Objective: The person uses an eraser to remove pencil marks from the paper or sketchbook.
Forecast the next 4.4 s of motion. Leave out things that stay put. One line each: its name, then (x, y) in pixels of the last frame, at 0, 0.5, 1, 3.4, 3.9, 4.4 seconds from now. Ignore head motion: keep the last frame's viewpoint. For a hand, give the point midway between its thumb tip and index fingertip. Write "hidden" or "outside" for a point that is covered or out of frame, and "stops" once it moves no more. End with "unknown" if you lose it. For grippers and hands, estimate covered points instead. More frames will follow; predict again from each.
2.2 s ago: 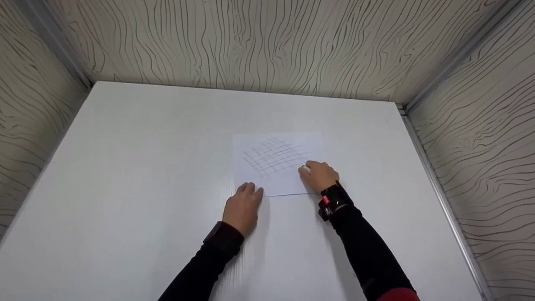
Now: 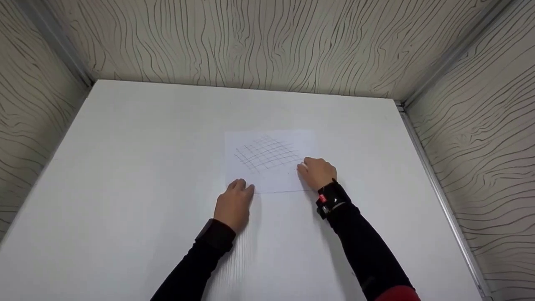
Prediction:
small white eraser: hidden (301, 162) (304, 163) (317, 152) (315, 153) (312, 154)

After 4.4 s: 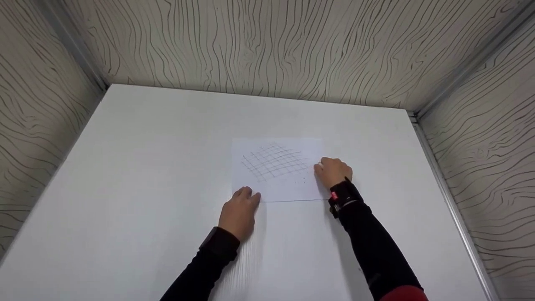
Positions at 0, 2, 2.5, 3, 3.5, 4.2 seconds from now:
small white eraser: (319, 164) (301, 165) (287, 169) hidden hidden (321, 170)
right hand: (323, 175) (305, 174) (296, 180) unknown

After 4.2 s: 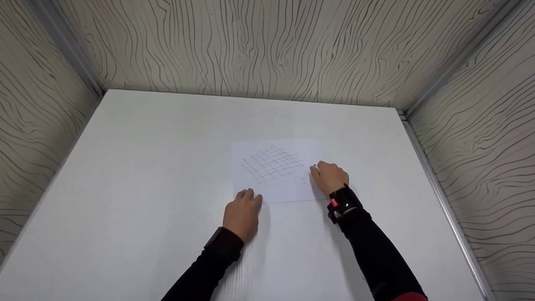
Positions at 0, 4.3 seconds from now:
small white eraser: (315, 167) (280, 176)
left hand: (262, 210) (257, 197)
right hand: (320, 178) (288, 186)

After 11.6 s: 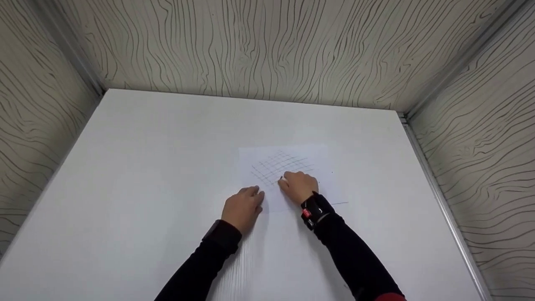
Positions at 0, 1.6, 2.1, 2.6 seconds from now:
small white eraser: (283, 179) (283, 176) (285, 178) (270, 183)

